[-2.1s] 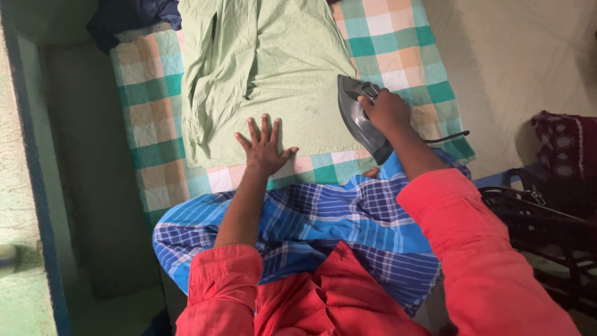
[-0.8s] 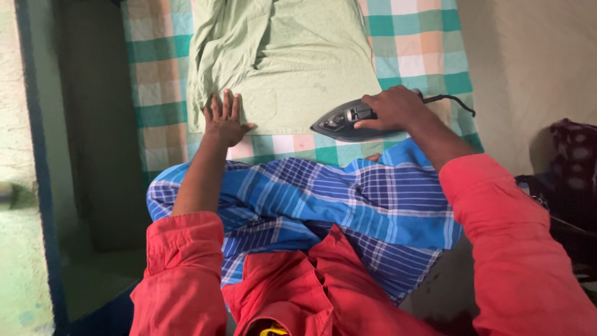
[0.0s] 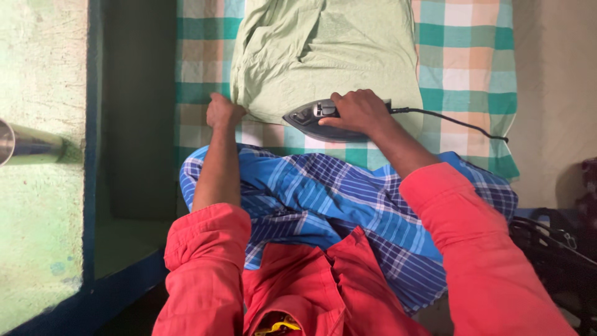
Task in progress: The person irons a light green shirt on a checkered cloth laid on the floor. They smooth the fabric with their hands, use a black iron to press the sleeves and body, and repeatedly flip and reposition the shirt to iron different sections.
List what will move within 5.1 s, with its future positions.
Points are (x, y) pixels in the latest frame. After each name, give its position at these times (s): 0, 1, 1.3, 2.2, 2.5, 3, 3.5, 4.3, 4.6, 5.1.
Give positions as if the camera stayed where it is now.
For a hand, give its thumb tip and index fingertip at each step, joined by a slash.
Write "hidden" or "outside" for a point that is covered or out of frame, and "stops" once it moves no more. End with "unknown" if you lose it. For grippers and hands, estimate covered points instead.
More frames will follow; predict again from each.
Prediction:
black iron: (331, 120) (304, 111) (332, 97) (294, 82) (299, 82) (311, 86) (315, 90) (358, 82) (368, 81) (416, 101)
light green shirt: (325, 62) (324, 58) (324, 55) (324, 39) (325, 39) (324, 42) (326, 59) stops
left hand: (245, 112)/(221, 101) (236, 114)/(224, 106) (238, 96)/(221, 77) (249, 76)/(243, 76) (240, 79)/(238, 71) (243, 78)/(239, 71) (277, 99)/(269, 79) (307, 131)/(294, 93) unknown
right hand: (321, 125)/(340, 104) (293, 115)/(308, 93) (320, 98)/(342, 81) (285, 87)/(299, 64) (288, 84)/(304, 65) (297, 87)/(318, 72) (304, 91)/(321, 73) (345, 78)/(370, 67) (359, 84)/(376, 65) (410, 109)/(425, 89)

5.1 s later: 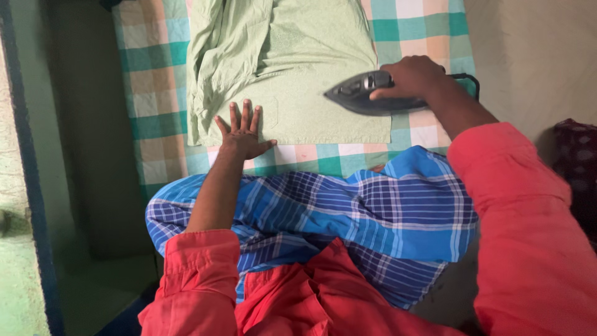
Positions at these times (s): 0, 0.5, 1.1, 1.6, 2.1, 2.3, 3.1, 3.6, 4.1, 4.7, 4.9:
black iron: (378, 93) (383, 118) (342, 91) (343, 112) (368, 128) (346, 125) (291, 110) (261, 111) (281, 100) (371, 82) (392, 99)
left hand: (276, 144)/(258, 107) (282, 127)/(268, 102) (276, 119)/(260, 90) (259, 126)/(237, 95) (251, 130)/(233, 100) (251, 130)/(232, 99) (257, 144)/(216, 99) (236, 131)/(201, 97) (250, 118)/(233, 94) (276, 123)/(248, 94) (276, 123)/(248, 95)
right hand: (373, 102)/(385, 79) (377, 130)/(388, 103) (330, 95)/(350, 75) (339, 120)/(348, 94) (370, 141)/(377, 114) (342, 136)/(353, 111) (277, 109)/(299, 94) (245, 115)/(263, 97) (269, 110)/(279, 87) (366, 84)/(379, 67) (382, 100)/(399, 84)

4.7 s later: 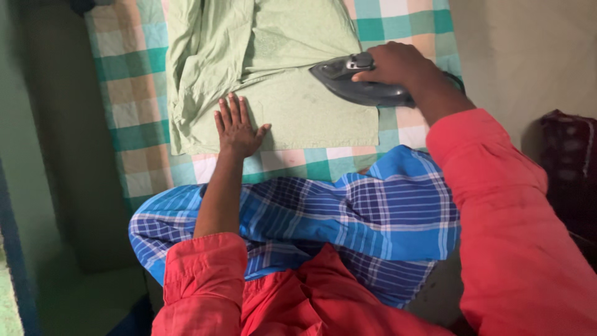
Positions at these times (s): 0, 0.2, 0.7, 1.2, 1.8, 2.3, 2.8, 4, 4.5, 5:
black iron: (362, 81) (389, 100) (398, 101) (353, 99) (415, 121) (415, 117) (378, 97) outside (479, 30) (445, 90)
left hand: (268, 124)/(239, 96) (269, 124)/(239, 96) (268, 125)/(238, 98) (279, 144)/(240, 97) (275, 147)/(245, 99) (274, 148)/(244, 102) (273, 149)/(242, 102) (270, 154)/(240, 107) (270, 152)/(239, 105) (214, 131)/(191, 105)
right hand: (357, 83)/(369, 66) (373, 99)/(389, 82) (381, 96)/(402, 82) (334, 107)/(346, 87) (386, 130)/(395, 110) (374, 120)/(392, 105) (358, 106)/(367, 82) (433, 27)/(437, 41) (426, 64)/(428, 63) (414, 87)/(429, 92)

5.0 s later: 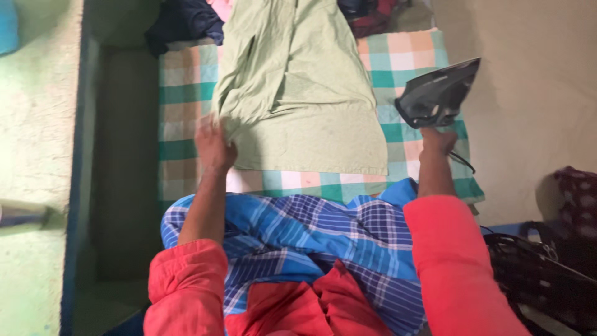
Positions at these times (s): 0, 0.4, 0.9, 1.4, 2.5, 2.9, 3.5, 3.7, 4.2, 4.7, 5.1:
light green shirt: (297, 93) (305, 93) (321, 103) (338, 129) (317, 85) (309, 87) (297, 91) (301, 89) (300, 94) (301, 87) (297, 88)
left hand: (237, 143)/(221, 118) (258, 134)/(253, 137) (313, 166)/(303, 141) (242, 120)/(217, 101) (214, 45)/(198, 32) unknown
right hand: (422, 118)/(436, 124) (311, 172)/(322, 137) (345, 173)/(332, 163) (446, 115)/(446, 99) (393, 34)/(400, 43) unknown

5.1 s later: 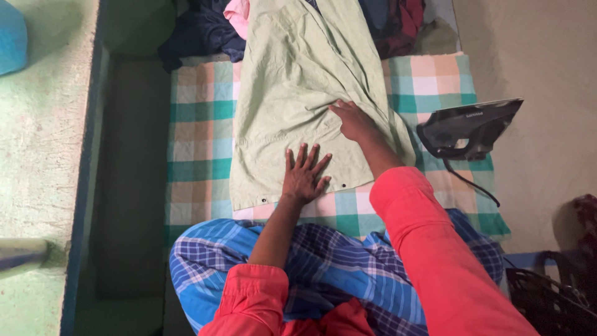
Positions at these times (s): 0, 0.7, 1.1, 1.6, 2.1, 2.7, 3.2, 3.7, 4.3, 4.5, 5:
black iron: (466, 130) (466, 130) (466, 130) (466, 130) (477, 138) (363, 175) (359, 163) (332, 157) (283, 152) (266, 150) (242, 152)
light green shirt: (310, 105) (314, 117) (319, 113) (312, 109) (312, 109) (312, 109) (312, 109) (312, 109) (315, 100) stops
left hand: (328, 177)/(329, 152) (265, 167)/(251, 140) (277, 193)/(252, 159) (280, 208)/(270, 178) (281, 212)/(267, 177) (280, 212)/(269, 178) (285, 193)/(266, 141) (268, 197)/(240, 143) (239, 168)/(228, 143) (229, 162)/(218, 158) (225, 170)/(221, 168)
right hand: (345, 122)/(328, 105) (338, 166)/(342, 146) (379, 170)/(396, 156) (463, 182)/(480, 178) (446, 153)/(454, 145) (354, 161)/(366, 141) (353, 156)/(371, 136) (329, 155)/(346, 133) (285, 152)/(299, 126) (269, 151)/(280, 126) (246, 153)/(254, 128)

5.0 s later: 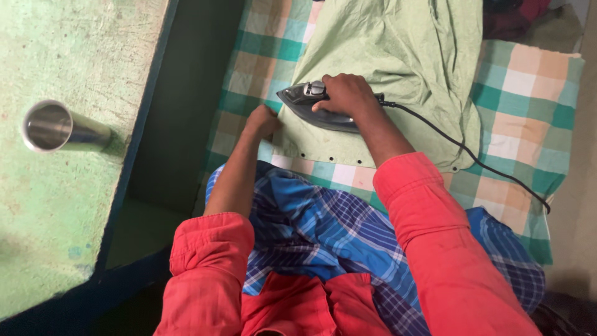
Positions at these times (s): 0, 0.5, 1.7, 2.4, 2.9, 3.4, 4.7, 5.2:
black iron: (323, 105) (316, 114) (320, 107) (336, 92) (345, 98) (336, 107) (353, 108) (363, 83)
left hand: (281, 126)/(278, 122) (272, 143)/(267, 149) (285, 107)/(289, 88) (292, 115)/(300, 90) (296, 125)/(306, 97) (295, 112)/(302, 95) (314, 147)/(306, 98) (313, 144)/(307, 98)
right hand: (315, 112)/(330, 89) (311, 123)/(320, 100) (315, 101)/(313, 103) (339, 80)/(336, 86) (346, 92)/(343, 98) (337, 100)/(340, 105) (354, 103)/(358, 106) (370, 72)/(370, 80)

